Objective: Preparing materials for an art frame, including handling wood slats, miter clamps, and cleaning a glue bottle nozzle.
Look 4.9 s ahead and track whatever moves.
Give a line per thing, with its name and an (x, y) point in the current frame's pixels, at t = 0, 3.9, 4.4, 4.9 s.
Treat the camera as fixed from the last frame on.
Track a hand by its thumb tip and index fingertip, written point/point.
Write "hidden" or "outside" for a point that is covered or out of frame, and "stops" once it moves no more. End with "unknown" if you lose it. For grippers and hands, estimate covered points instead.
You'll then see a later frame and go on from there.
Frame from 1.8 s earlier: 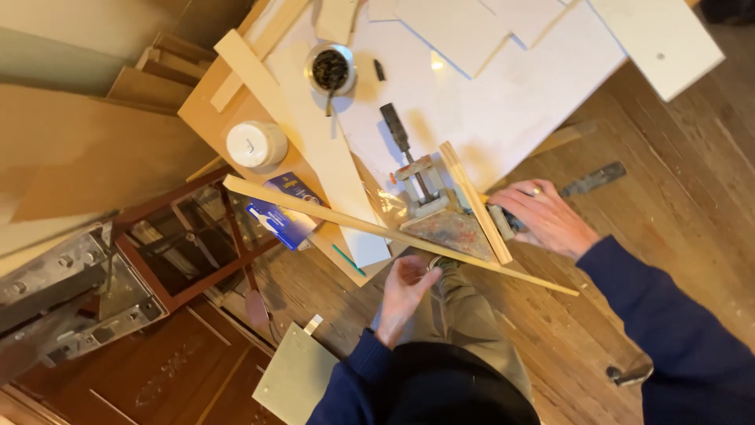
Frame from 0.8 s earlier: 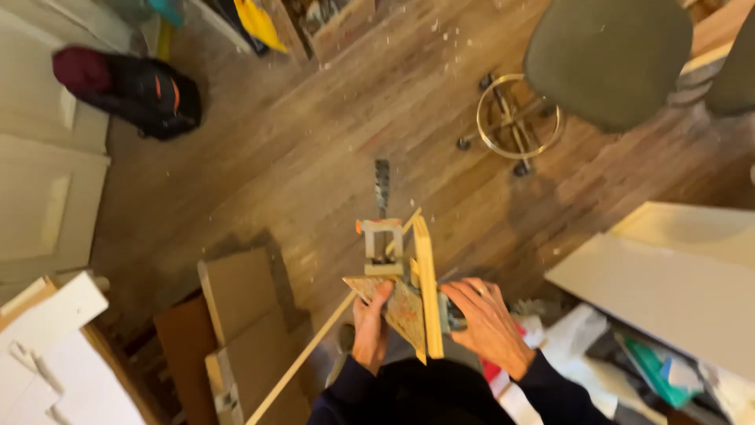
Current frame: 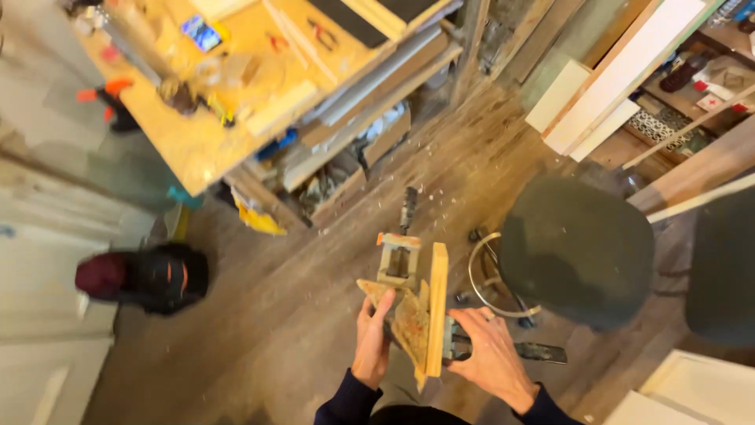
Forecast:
left hand: (390, 293)/(390, 285) outside outside outside

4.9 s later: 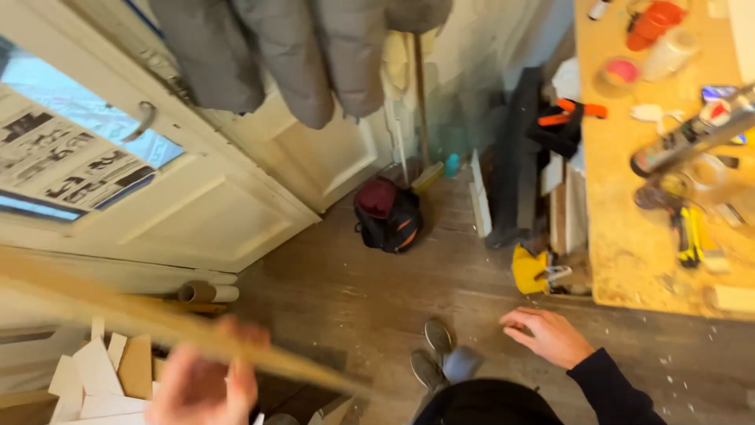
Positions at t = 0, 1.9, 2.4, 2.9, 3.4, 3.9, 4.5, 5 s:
long thin wood slat: (189, 333) outside outside outside hidden hidden hidden hidden
left hand: (240, 360)/(223, 333) outside outside outside (750, 308)/outside outside outside unknown

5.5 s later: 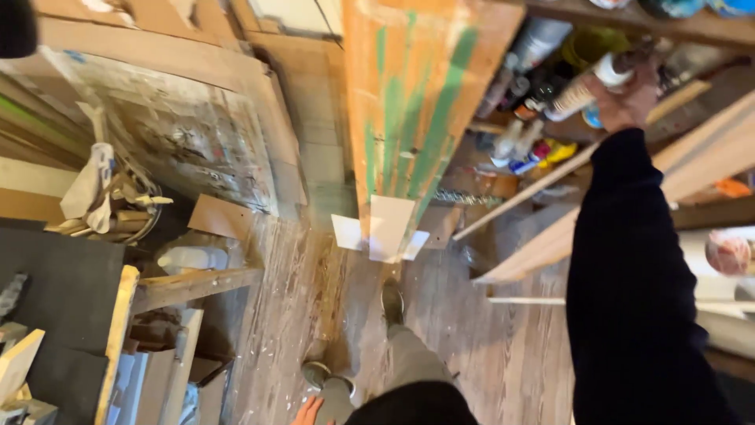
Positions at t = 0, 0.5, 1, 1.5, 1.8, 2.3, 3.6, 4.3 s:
white glue bottle with brown nozzle: (592, 86) (441, 244) outside outside outside outside outside outside
small brown glue cap with tether: (648, 46) (441, 221) outside outside outside outside outside outside
left hand: (336, 420)/(324, 395) outside/(331, 407) outside outside outside outside outside outside
right hand: (584, 86)/(613, 67) (425, 261)/(441, 218) outside outside outside outside outside outside

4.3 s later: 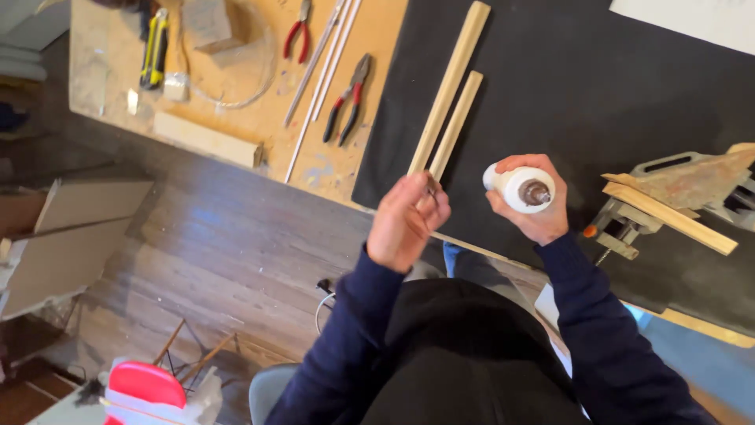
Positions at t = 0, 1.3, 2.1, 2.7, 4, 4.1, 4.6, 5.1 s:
white glue bottle with brown nozzle: (519, 188) (352, 259) (352, 259) (352, 259) hidden hidden hidden hidden
small brown glue cap with tether: (432, 189) (258, 350) (217, 352) (245, 343) (229, 355) (228, 354) (219, 352) (223, 349)
left hand: (414, 176)/(426, 177) (264, 339)/(273, 329) (230, 353)/(226, 341) (238, 352)/(234, 339) stops
right hand: (488, 194)/(508, 169) (245, 357)/(232, 352) (209, 365)/(202, 358) (238, 350)/(237, 345) (220, 356)/(206, 355) (221, 355)/(207, 354) (210, 357)/(193, 353) (217, 359)/(199, 354)

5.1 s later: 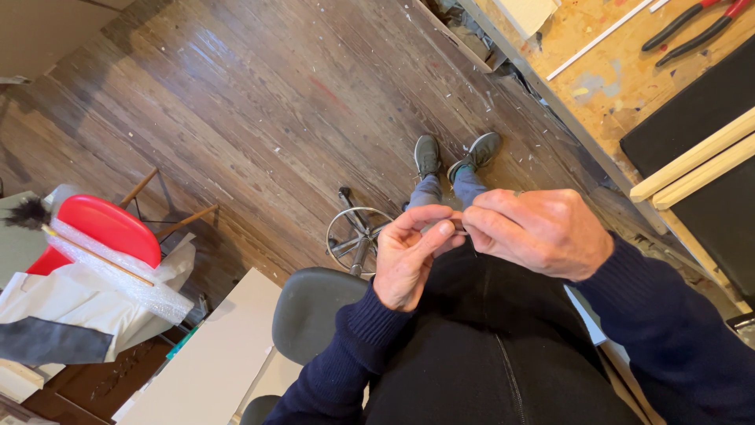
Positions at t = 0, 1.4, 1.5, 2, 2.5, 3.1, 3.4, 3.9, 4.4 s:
small brown glue cap with tether: (458, 223) (451, 224) (435, 238) (430, 265) (428, 278) (386, 190) (386, 223) (387, 252) (405, 253)
left hand: (443, 229)/(448, 212) (428, 240)/(431, 220) (417, 257)/(419, 238) unknown
right hand: (474, 236)/(468, 218) (514, 177)/(515, 176) (490, 152)/(488, 154) (506, 60)/(505, 64) (478, 80)/(475, 90) (432, 234)/(434, 210) (435, 253)/(429, 235) (444, 277)/(438, 262) (446, 276)/(444, 262)

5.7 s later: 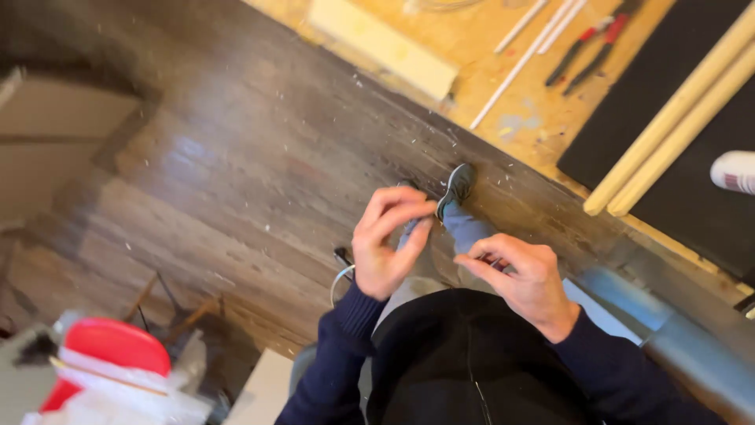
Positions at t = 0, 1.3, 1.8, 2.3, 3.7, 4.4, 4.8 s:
white glue bottle with brown nozzle: (735, 172) outside outside outside (319, 338) (313, 329) (306, 331)
left hand: (428, 220)/(431, 202) outside outside outside (391, 321)/(359, 254) (380, 310)/(344, 269) (377, 306)/(332, 264)
right hand: (464, 261)/(473, 254) outside outside outside (408, 209)/(423, 214) (393, 269)/(382, 240) (368, 264)/(371, 251)

